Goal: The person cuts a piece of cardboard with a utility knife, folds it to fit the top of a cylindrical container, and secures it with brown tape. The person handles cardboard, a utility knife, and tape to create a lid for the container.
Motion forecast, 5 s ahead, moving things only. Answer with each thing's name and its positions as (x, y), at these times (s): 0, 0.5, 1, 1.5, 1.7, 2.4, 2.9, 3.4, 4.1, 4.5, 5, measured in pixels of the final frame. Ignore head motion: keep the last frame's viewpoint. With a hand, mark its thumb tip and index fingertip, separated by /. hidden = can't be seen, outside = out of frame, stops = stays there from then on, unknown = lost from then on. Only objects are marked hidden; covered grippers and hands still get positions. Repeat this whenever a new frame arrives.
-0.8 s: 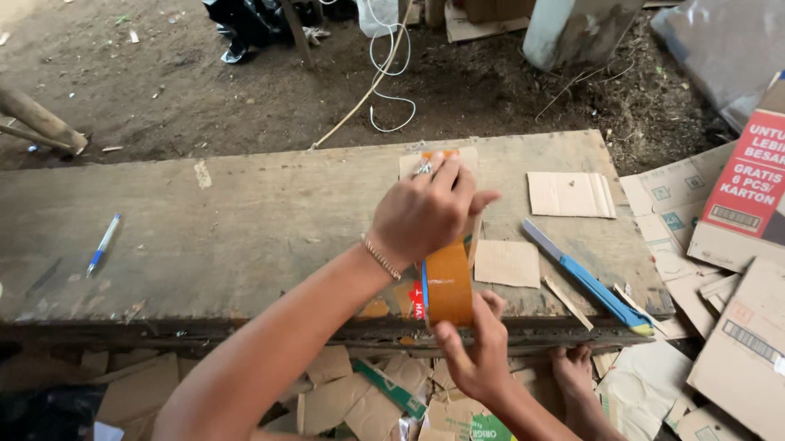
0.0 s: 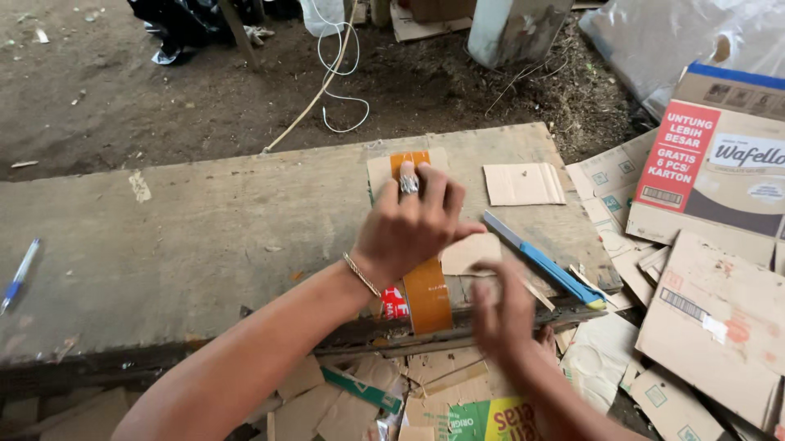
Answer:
roll of brown tape: (427, 294) (427, 294) (430, 293) (435, 303) (434, 305) (423, 315) (414, 379) (413, 388) (417, 385) (422, 386) (423, 383)
blue utility knife: (547, 262) (547, 241) (572, 228) (546, 240) (549, 243) (580, 211) (521, 245) stops
left hand: (487, 228)/(430, 178) (389, 272)/(366, 264) (419, 279)/(397, 261) (421, 269)/(426, 274) (419, 269)/(423, 278) (411, 280)/(423, 284) (431, 352)/(447, 342) (433, 363)/(448, 352) (442, 365)/(457, 354) stops
right hand: (477, 279)/(477, 263) (554, 250)/(549, 236) (607, 249)/(549, 225) (563, 249)/(508, 233) (534, 256)/(492, 236) (586, 241)/(544, 226) (495, 223)/(503, 162) (428, 248)/(429, 173) (395, 256)/(434, 189) (412, 268)/(435, 170) (403, 254)/(441, 146)

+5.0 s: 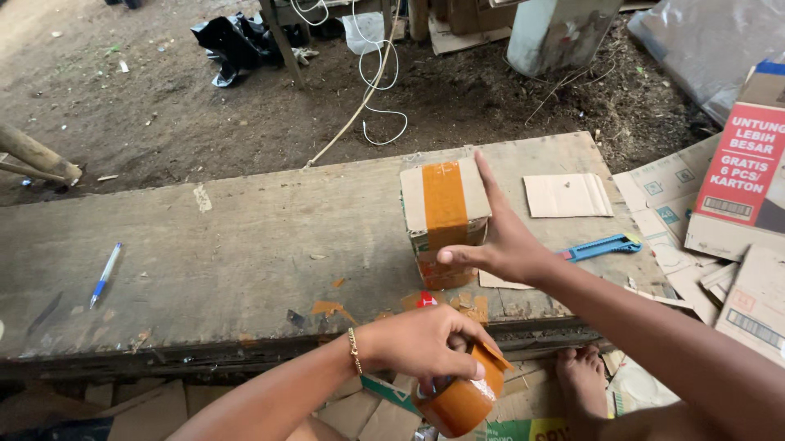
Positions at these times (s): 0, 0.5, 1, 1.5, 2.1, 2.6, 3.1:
roll of brown tape: (464, 391) (477, 281) (460, 137) (440, 138) (459, 145) (451, 130) (468, 146)
left hand: (479, 375)/(499, 361) (448, 254)/(469, 217) (390, 156)/(405, 143) (381, 164)/(409, 161) (382, 163)/(409, 175) (386, 171)/(394, 176) (420, 177)/(416, 194)
right hand: (443, 263)/(481, 157) (551, 303)/(559, 201) (483, 165)/(501, 104) (460, 157)/(480, 82) (479, 144)/(497, 112) (464, 122)/(421, 69) (479, 143)/(427, 91)

